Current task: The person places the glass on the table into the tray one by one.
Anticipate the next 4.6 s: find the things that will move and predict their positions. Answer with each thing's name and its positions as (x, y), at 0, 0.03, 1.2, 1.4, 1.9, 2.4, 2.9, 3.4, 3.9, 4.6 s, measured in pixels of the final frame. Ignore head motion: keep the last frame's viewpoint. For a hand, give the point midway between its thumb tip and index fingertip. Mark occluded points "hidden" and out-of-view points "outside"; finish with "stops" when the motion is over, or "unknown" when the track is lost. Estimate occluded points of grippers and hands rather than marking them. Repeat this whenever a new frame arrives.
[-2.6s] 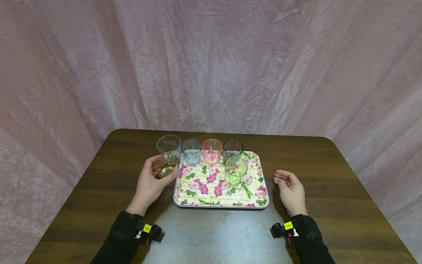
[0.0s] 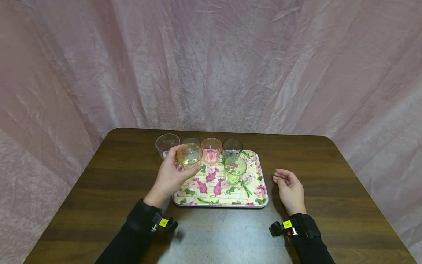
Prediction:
yellow glass: (189, 156) (190, 156) (202, 162) (204, 163) (208, 166) (211, 168) stops
left hand: (192, 156) (192, 156) (204, 161) (206, 162) (209, 164) (212, 167) (212, 167) (211, 165) stops

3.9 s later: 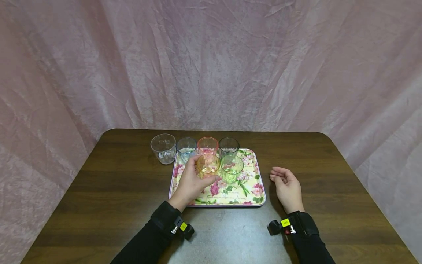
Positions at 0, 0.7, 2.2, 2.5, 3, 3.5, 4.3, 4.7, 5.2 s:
left hand: (208, 165) (205, 164) (184, 151) (176, 147) (163, 138) (152, 134) (153, 138) (158, 141) (161, 144)

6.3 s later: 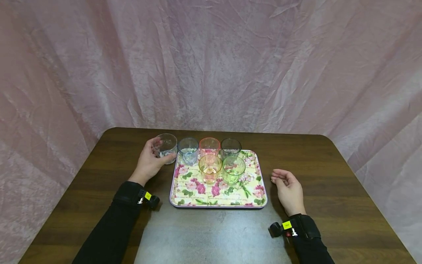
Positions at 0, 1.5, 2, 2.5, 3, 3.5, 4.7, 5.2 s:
clear colorless glass: (166, 148) (161, 139) (165, 140) (168, 144) (171, 149) (176, 156) (183, 166) (184, 167)
left hand: (165, 145) (161, 136) (166, 138) (168, 141) (172, 146) (177, 155) (184, 164) (184, 165)

